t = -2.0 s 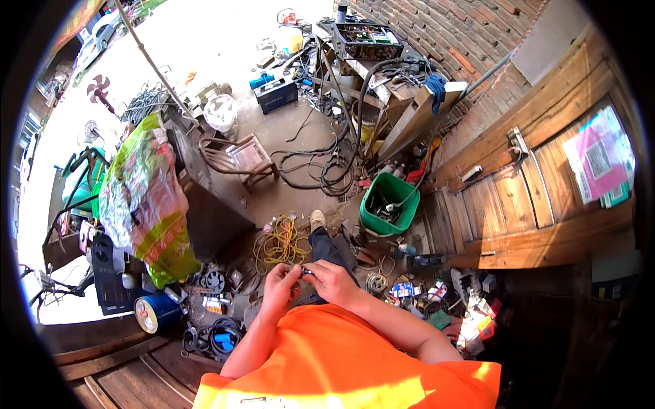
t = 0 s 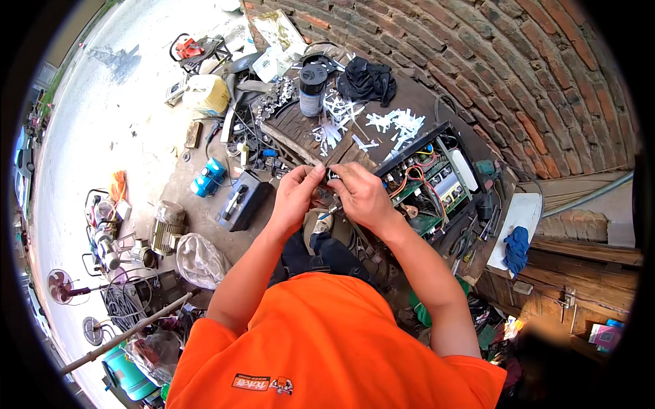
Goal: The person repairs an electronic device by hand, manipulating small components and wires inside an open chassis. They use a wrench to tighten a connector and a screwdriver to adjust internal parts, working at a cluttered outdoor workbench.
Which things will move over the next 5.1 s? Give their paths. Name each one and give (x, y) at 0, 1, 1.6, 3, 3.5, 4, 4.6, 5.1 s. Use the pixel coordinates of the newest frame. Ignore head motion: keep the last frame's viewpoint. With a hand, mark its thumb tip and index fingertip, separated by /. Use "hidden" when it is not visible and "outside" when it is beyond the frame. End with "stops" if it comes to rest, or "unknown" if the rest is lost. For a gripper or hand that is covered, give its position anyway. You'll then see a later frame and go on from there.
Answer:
brass connector with dark collar: (325, 174) (343, 140) (344, 149) (345, 138) (345, 139) (361, 149) (329, 147) (321, 139)
black plastic ring: hidden hidden hidden (359, 130) (358, 131) (369, 133) stops
left hand: (320, 166)/(319, 180) (348, 131)/(348, 141) (349, 132)/(350, 141) (348, 131)/(348, 139) (352, 134)/(353, 140) (361, 144)/(356, 142) (324, 149)/(340, 138) (317, 141)/(333, 134)
right hand: (336, 183)/(335, 168) (356, 137)/(358, 131) (373, 136)/(376, 136) (354, 138)/(364, 133) (357, 143)/(369, 136) (376, 139)/(377, 141) (377, 146)/(380, 148) (363, 128)/(371, 136)

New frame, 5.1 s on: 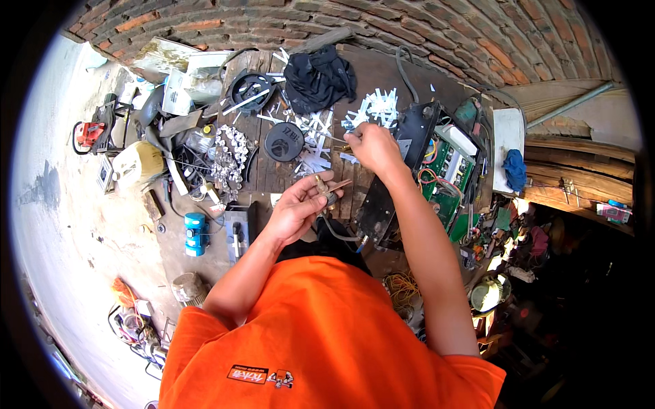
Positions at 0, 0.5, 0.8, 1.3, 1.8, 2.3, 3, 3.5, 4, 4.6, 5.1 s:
brass connector with dark collar: (325, 191) (366, 218) (407, 232) (455, 253) (461, 254) (460, 257) (443, 252) (432, 254) stops
large silver adjustable wrench: hidden (473, 218) (473, 218) (473, 218) (473, 218) (473, 218) (469, 199) (465, 186) (464, 195) (473, 195) (474, 214)
left hand: (325, 199)/(332, 175) (358, 230)/(363, 214) (402, 245)/(408, 222) (454, 264)/(458, 245) (457, 265)/(459, 242) (465, 255)/(454, 250) (440, 229)/(447, 242) (430, 230)/(438, 249) (432, 230)/(439, 246) (427, 236)/(433, 251) (429, 229)/(436, 249)
right hand: (350, 141)/(359, 141) (383, 222)/(382, 207) (423, 238)/(421, 229) (463, 253)/(460, 248) (471, 258)/(470, 251) (461, 262)/(462, 257) (458, 188)/(457, 188) (462, 196)/(465, 196) (463, 206)/(470, 204) (464, 195)/(464, 194) (467, 197)/(470, 196)

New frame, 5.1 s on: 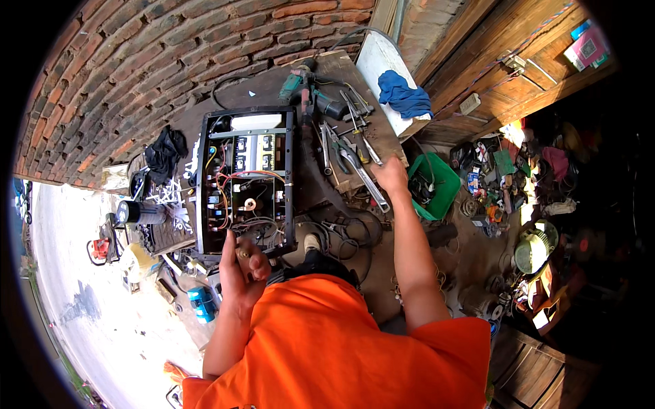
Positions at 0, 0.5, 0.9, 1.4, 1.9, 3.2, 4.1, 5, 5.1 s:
brass connector with dark collar: (244, 258) (243, 247) (242, 242) (244, 255) (245, 264) (274, 253) (252, 255) (260, 255) (261, 255)
rusty open-end wrench: hidden (419, 140) (286, 252) (269, 268) (269, 275) (283, 253) (285, 249) stops
left hand: (225, 230)/(244, 249) (225, 220)/(245, 240) (219, 219)/(239, 235) (221, 225)/(241, 245) (225, 230)/(246, 252) (263, 243)/(257, 263) (225, 248)/(250, 249) (234, 247)/(249, 247) (235, 247)/(249, 247)
right hand: (375, 165)/(387, 161) (430, 134)/(424, 128) (288, 250)/(287, 263) (268, 271)/(271, 279) (268, 279)/(280, 287) (295, 267)/(297, 258) (259, 258)/(262, 251) (262, 267)/(259, 242) (260, 268)/(258, 243)

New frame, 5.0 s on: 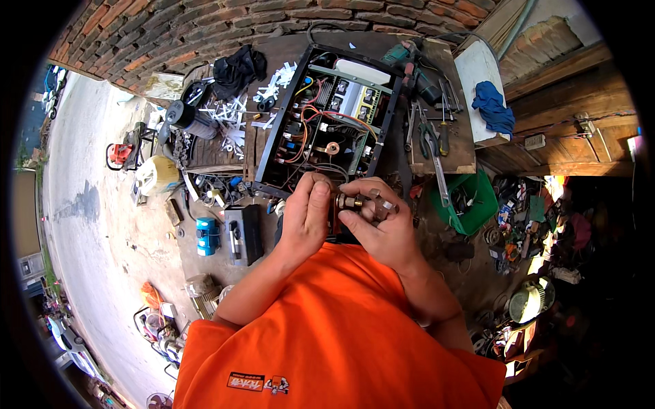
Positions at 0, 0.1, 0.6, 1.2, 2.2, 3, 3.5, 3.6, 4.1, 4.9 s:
brass connector with dark collar: (345, 201) (347, 202) (347, 203) (345, 204) (341, 207) (337, 208) (337, 213) (341, 215) (339, 217) (341, 222)
rusty open-end wrench: (380, 207) (379, 206) (384, 207) (380, 214) (366, 238) (377, 233) (367, 245) (366, 254) (362, 253) (389, 242)
left hand: (323, 183)/(332, 189) (324, 184)/(333, 190) (322, 184)/(333, 193) (320, 183)/(333, 194) (348, 212)/(346, 195) (340, 203)/(336, 201) (333, 199)/(328, 206) (333, 198)/(328, 207) (327, 196)/(325, 204) (351, 230)/(347, 209)
right hand: (341, 215)/(349, 188) (340, 216)/(349, 189) (341, 215)/(349, 191) (345, 216)/(350, 190) (357, 214)/(364, 201) (357, 220)/(363, 211) (351, 222)/(359, 214) (353, 223)/(360, 214) (344, 221)/(352, 217) (363, 222)/(367, 220)

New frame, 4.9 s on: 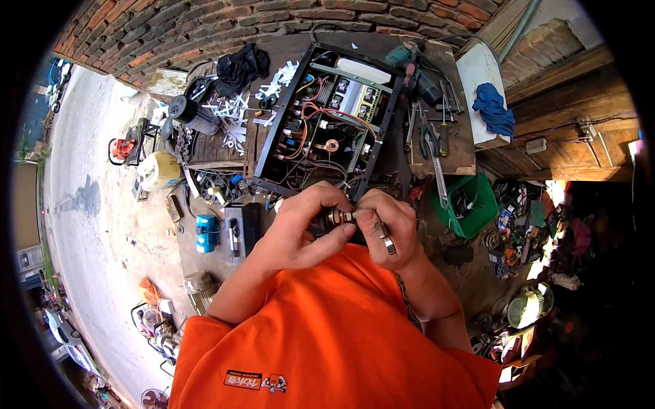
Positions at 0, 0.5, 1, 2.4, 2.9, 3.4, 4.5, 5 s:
brass connector with dark collar: (337, 217) (337, 215) (337, 214) (315, 181) (319, 174) (318, 177) (315, 182) (324, 183)
rusty open-end wrench: (384, 235) (379, 236) (378, 234) (410, 124) stops
green-handled pliers: (427, 136) (427, 136) (427, 136) (424, 172) (358, 201) (355, 201) (344, 217) (359, 203)
left hand: (347, 224)/(343, 204) (345, 226)/(342, 204) (350, 225)/(344, 202) (296, 166)/(317, 178) (307, 173)/(314, 168) (295, 159)/(316, 171) (278, 172)/(300, 187) (293, 168)/(315, 196)
right hand: (359, 217)/(363, 215) (360, 213)/(361, 216) (358, 220)/(358, 217) (415, 190)/(415, 188) (367, 243)/(366, 221) (362, 233)/(360, 214) (352, 243)/(339, 232) (368, 218)/(361, 203)

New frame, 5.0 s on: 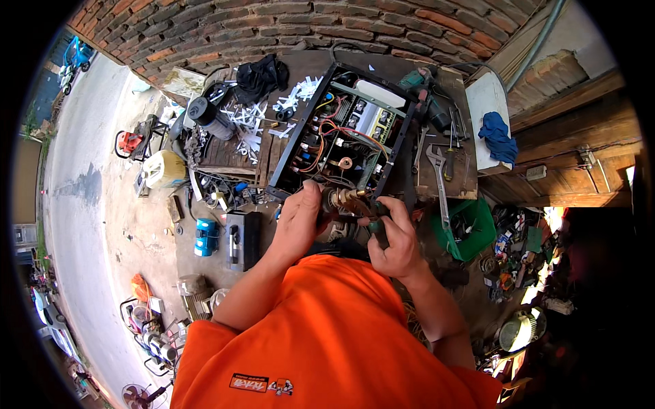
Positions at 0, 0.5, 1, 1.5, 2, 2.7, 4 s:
brass connector with dark collar: (339, 197) (338, 199) (334, 198) (334, 196) (336, 208) (355, 223) (351, 230)
green-handled pliers: (372, 218) (371, 225) (368, 223) (374, 218) (427, 155) stops
left hand: (312, 180)/(329, 209) (308, 190)/(329, 207) (311, 192)/(326, 206) (342, 202)/(339, 189) (346, 216)/(341, 202) (365, 235)/(353, 216) (362, 240)/(351, 225)
right hand: (375, 233)/(371, 219) (371, 245)/(361, 232) (371, 242)/(361, 229) (380, 240)/(374, 222) (418, 165)/(429, 163) (375, 221)/(376, 208) (370, 226)/(371, 218)

